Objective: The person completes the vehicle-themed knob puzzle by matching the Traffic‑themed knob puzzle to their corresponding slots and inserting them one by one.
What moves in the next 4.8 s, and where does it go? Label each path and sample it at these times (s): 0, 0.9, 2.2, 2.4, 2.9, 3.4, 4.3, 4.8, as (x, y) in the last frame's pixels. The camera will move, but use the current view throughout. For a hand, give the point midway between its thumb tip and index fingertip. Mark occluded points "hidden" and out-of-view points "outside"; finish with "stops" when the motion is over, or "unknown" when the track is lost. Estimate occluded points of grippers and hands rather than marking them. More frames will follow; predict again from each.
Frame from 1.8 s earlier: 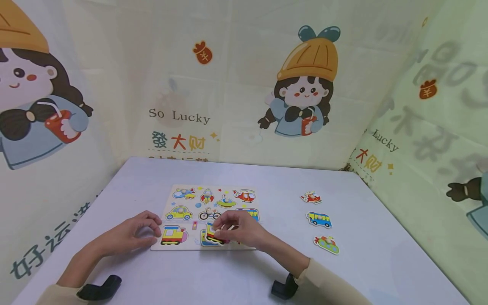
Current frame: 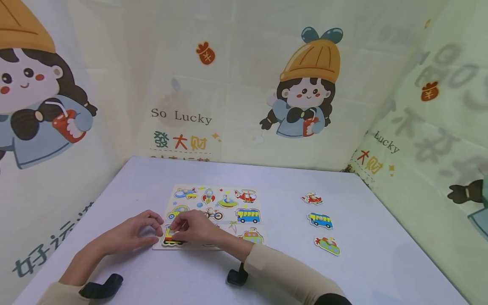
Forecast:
right hand: (169, 237) (167, 236) (193, 236) (197, 235) (217, 228) (241, 219) (275, 216) (290, 215)

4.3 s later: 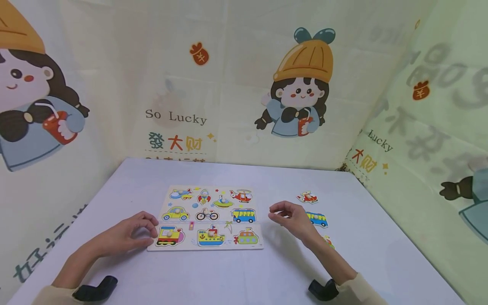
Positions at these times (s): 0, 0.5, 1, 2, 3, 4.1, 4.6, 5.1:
blue bus puzzle piece: (317, 219) (317, 219) (316, 219) (314, 219) (314, 219) (304, 215) (294, 214) (283, 213)
right hand: (270, 215) (285, 213) (299, 213) (314, 216) (313, 219) (302, 215) (292, 214) (281, 213)

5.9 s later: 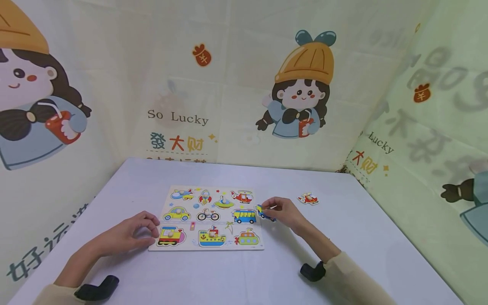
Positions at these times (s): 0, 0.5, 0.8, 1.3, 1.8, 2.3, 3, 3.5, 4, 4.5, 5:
blue bus puzzle piece: (266, 213) (256, 214) (250, 216) (244, 217) stops
right hand: (263, 212) (252, 214) (248, 214) (242, 214) (239, 216) (239, 216) (247, 206) (258, 202) (271, 200) (287, 196) (300, 193)

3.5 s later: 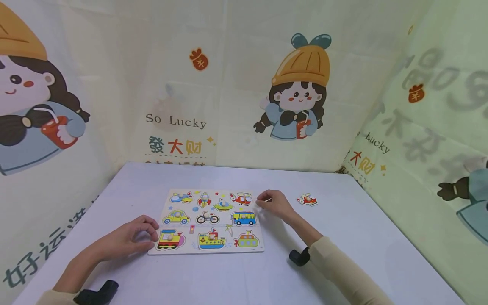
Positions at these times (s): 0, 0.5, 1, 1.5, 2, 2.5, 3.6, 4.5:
red helicopter puzzle piece: (308, 200) (308, 200) (308, 200) (308, 200) (307, 200) (306, 200) (307, 199) (295, 196)
right hand: (257, 204) (271, 201) (286, 198) (299, 194) (309, 195) (309, 199) (310, 199) (295, 195)

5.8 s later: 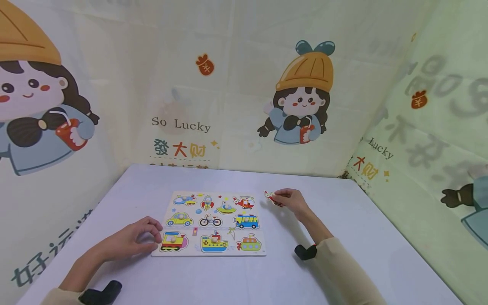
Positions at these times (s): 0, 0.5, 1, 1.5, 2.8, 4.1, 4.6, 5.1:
red helicopter puzzle piece: (274, 198) (261, 200) (249, 201) (245, 202) stops
right hand: (274, 197) (261, 198) (251, 200) (246, 201) (242, 201) (245, 210) (245, 215) (260, 219)

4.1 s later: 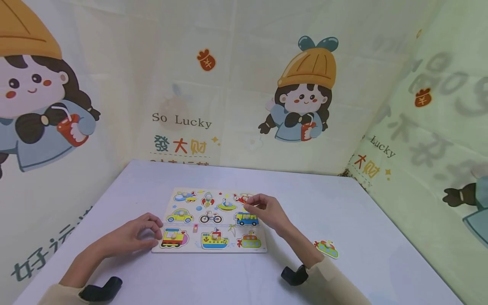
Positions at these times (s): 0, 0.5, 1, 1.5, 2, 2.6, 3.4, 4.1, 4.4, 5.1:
green submarine puzzle piece: (327, 249) (327, 249) (327, 249) (327, 249) (327, 249) (327, 249) (325, 247) (324, 247) (323, 246) (306, 246)
right hand: (245, 208) (246, 212) (260, 217) (275, 224) (291, 229) (312, 234) (324, 241) (324, 245) (324, 244) (306, 242)

